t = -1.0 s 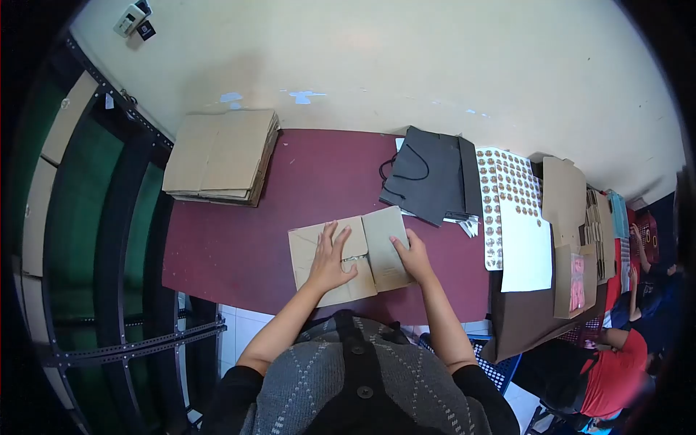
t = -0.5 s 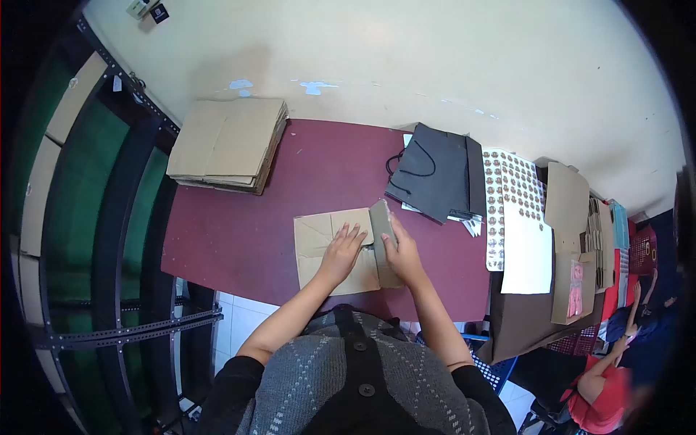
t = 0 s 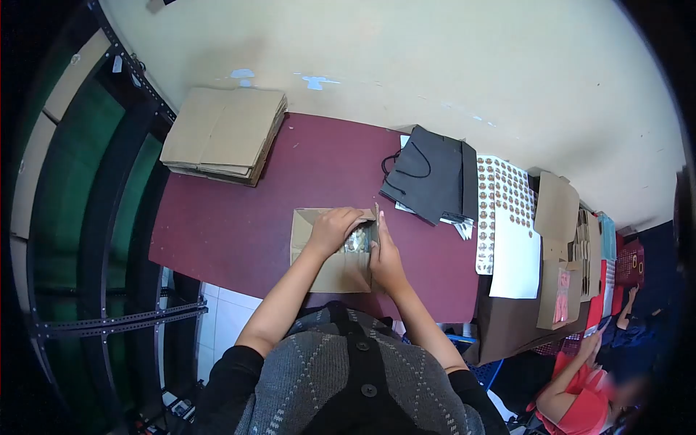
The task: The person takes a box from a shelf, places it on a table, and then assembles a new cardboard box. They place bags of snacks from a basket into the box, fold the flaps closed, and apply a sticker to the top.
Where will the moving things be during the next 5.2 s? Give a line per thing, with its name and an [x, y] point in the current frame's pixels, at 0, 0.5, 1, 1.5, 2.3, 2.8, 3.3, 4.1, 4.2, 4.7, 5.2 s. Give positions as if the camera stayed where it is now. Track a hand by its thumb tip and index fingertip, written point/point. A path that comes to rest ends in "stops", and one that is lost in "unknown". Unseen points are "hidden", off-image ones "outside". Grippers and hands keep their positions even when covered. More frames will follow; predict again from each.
small brown cardboard box: [335, 250] [337, 251] [336, 253] [330, 262] [330, 267] [330, 263] [327, 267] [332, 266] [334, 267] [336, 259] [355, 249]
left hand: [359, 222]/[359, 214] [360, 218]/[359, 214] [358, 214]/[357, 210] [323, 192]/[342, 194] [303, 250]/[300, 235] [300, 226]/[302, 228] [292, 224]/[295, 237] [306, 253]/[292, 242] [309, 253]/[294, 243] [306, 241]/[298, 238] [330, 256]/[314, 234]
right hand: [378, 243]/[386, 211] [376, 254]/[378, 221] [375, 259]/[377, 227] [330, 273]/[333, 247] [330, 241]/[323, 230] [336, 251]/[324, 238] [318, 251]/[307, 242] [325, 256]/[316, 231] [331, 246]/[344, 215] [353, 237]/[376, 217] [378, 226]/[393, 216]

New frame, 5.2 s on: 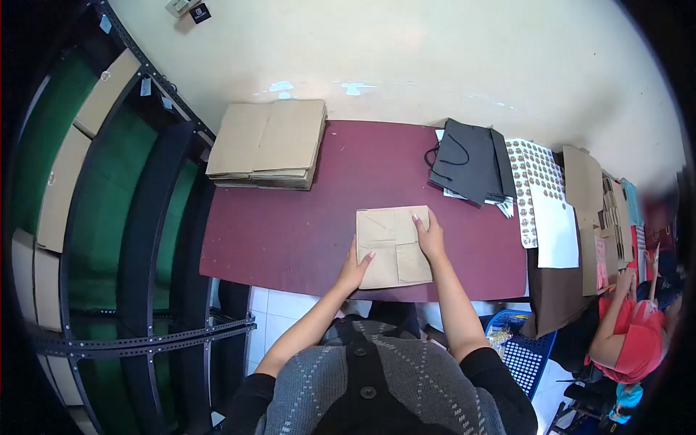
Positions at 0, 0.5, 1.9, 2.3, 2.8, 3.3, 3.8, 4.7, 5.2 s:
small brown cardboard box: [394, 247] [388, 244] [370, 249] stops
round gold sticker: hidden hidden [550, 182] [563, 183] [522, 158] [381, 223] [364, 231] [366, 249] [368, 249]
left hand: [372, 254]/[354, 236] [367, 249]/[354, 232] [544, 194]/[543, 191] [546, 187]/[549, 179] [522, 166]/[521, 158] [377, 226]/[377, 219] [340, 234]/[342, 226] [360, 269]/[364, 244] [360, 272]/[367, 254]
right hand: [414, 219]/[426, 209] [413, 214]/[424, 206] [551, 189]/[550, 186] [560, 177]/[561, 177] [525, 167]/[528, 158] [388, 229]/[386, 226] [369, 235]/[369, 236] [368, 248]/[375, 248] [372, 250]/[389, 242]

